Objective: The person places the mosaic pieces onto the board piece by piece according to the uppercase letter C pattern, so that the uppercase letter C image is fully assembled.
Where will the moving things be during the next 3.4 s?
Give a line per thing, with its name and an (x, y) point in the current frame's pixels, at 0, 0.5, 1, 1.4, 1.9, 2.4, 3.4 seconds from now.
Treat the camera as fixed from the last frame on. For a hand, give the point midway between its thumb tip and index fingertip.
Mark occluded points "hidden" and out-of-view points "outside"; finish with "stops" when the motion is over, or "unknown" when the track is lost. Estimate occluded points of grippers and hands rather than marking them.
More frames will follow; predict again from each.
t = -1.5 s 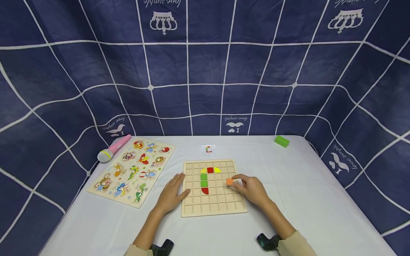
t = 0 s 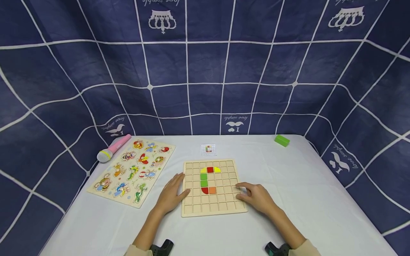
red quarter-circle mosaic piece: (257, 197) (257, 197) (255, 192) (256, 191) (257, 192) (257, 191) (231, 186)
right hand: (234, 194) (253, 200) (251, 194) (252, 194) (255, 196) (256, 195) (231, 189)

